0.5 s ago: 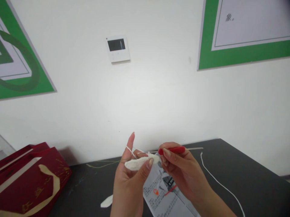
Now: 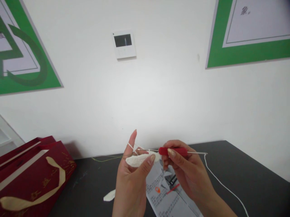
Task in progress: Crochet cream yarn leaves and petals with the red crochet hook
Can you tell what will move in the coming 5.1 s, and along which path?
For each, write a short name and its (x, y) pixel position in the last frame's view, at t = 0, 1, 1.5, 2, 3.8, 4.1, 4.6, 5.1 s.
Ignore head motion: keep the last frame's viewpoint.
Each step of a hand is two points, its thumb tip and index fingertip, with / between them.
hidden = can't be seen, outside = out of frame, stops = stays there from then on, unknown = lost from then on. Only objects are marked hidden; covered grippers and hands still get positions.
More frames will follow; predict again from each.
red crochet hook: (174, 152) (180, 148) (178, 146) (165, 149) hidden (168, 169) (163, 179) (173, 176)
cream crochet petal with wire stem: (142, 159) (143, 166) (146, 166) (146, 164) (147, 167) (143, 164) (141, 166) (140, 170)
left hand: (152, 152)/(134, 133) (160, 158)/(140, 136) (161, 157)/(139, 136) (157, 158)/(138, 138) (157, 154)/(132, 138) (152, 155)/(134, 135) (147, 159)/(129, 134) (145, 165)/(124, 135)
right hand: (169, 149)/(166, 146) (181, 142)/(179, 148) (179, 140)/(176, 146) (167, 141)/(163, 145) unknown

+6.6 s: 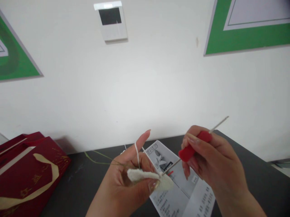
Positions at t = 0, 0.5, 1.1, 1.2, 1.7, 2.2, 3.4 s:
red crochet hook: (195, 146) (184, 141) (172, 141) (171, 141) (159, 158) (168, 146) (206, 153)
cream crochet petal with wire stem: (149, 177) (153, 178) (142, 162) (139, 165) (138, 158) (138, 168) (147, 180)
left hand: (161, 174)/(148, 133) (165, 178)/(153, 134) (152, 156)/(137, 128) (151, 155)/(133, 127) (150, 149)/(130, 128) (151, 166)/(142, 134) (169, 177)/(156, 142)
right hand: (185, 136)/(188, 149) (176, 126)/(180, 144) (169, 130)/(167, 142) (170, 132)/(166, 141) (162, 170)/(156, 162) (170, 136)/(165, 147) (210, 155)/(197, 163)

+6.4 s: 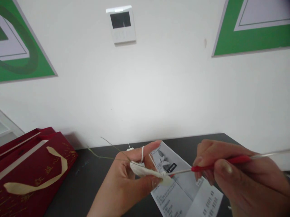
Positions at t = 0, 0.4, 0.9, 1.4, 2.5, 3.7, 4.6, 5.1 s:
red crochet hook: (217, 164) (182, 141) (180, 142) (180, 141) (189, 155) (210, 175) (183, 145) (165, 160)
cream crochet petal with wire stem: (150, 173) (147, 165) (141, 158) (141, 158) (133, 164) (144, 186) (146, 161) (140, 155)
left hand: (167, 177)/(159, 143) (162, 160)/(154, 138) (154, 152)/(147, 133) (153, 148)/(141, 131) (142, 164)/(138, 131) (148, 208)/(162, 155) (161, 154)/(157, 138) (150, 149)/(138, 129)
right hand: (212, 154)/(201, 163) (179, 133)/(176, 141) (177, 134)/(173, 142) (178, 135)/(173, 140) (188, 158)/(181, 154) (215, 182)/(205, 182) (180, 139)/(175, 142) (167, 177)/(165, 166)

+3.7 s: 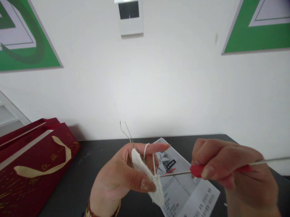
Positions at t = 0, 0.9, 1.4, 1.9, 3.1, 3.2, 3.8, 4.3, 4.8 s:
red crochet hook: (215, 169) (188, 141) (170, 154) (186, 145) (208, 160) (209, 160) (177, 140) (180, 141) (185, 142)
cream crochet petal with wire stem: (148, 176) (150, 153) (144, 147) (139, 150) (144, 179) (144, 179) (150, 152) (151, 149) (159, 152)
left hand: (152, 195)/(167, 149) (165, 148)/(162, 132) (155, 143)/(143, 123) (146, 151)/(143, 130) (141, 198)/(162, 162) (143, 199)/(165, 165) (163, 152)/(162, 132) (163, 145)/(160, 132) (155, 140)/(155, 129)
right hand: (220, 175)/(209, 176) (185, 134)/(180, 138) (170, 169)/(170, 159) (184, 145)/(178, 142) (218, 173)/(203, 168) (222, 172)/(206, 168) (176, 132)/(170, 137) (165, 143)/(169, 137) (168, 146)/(174, 141)

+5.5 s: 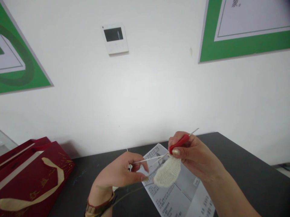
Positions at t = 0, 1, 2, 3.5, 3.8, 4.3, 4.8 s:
red crochet hook: (179, 143) (175, 155) (173, 148) (172, 152) stops
cream crochet petal with wire stem: (168, 172) (144, 157) (145, 156) (160, 183) (158, 187) (156, 183) (142, 157)
left hand: (145, 176)/(144, 173) (152, 151)/(126, 127) (153, 152)/(124, 129) (146, 140)/(157, 143) (123, 138)/(129, 136) (129, 147)/(125, 172) (153, 151)/(137, 128)
right hand: (172, 150)/(174, 146) (158, 155)/(161, 153) (159, 149)/(164, 145) (165, 163)/(162, 159) (163, 164)/(160, 159) (162, 161)/(161, 155) (156, 152)/(157, 148)

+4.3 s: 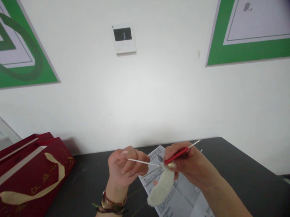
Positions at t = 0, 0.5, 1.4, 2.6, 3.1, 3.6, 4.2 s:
red crochet hook: (177, 155) (178, 156) (173, 149) (171, 146) (178, 158) (168, 150) (181, 146)
cream crochet petal with wire stem: (162, 187) (148, 159) (143, 155) (141, 155) (142, 154) (140, 157) (149, 166)
left hand: (134, 147)/(129, 173) (159, 153)/(142, 128) (151, 150)/(131, 128) (152, 149)/(130, 127) (152, 149)/(132, 128) (151, 154)/(136, 131) (163, 164)/(147, 137)
right hand: (169, 164)/(167, 158) (162, 155)/(164, 150) (170, 147)/(169, 143) (170, 143)/(167, 141) (168, 161)/(166, 151) (168, 149)/(165, 147) (183, 139)/(180, 148)

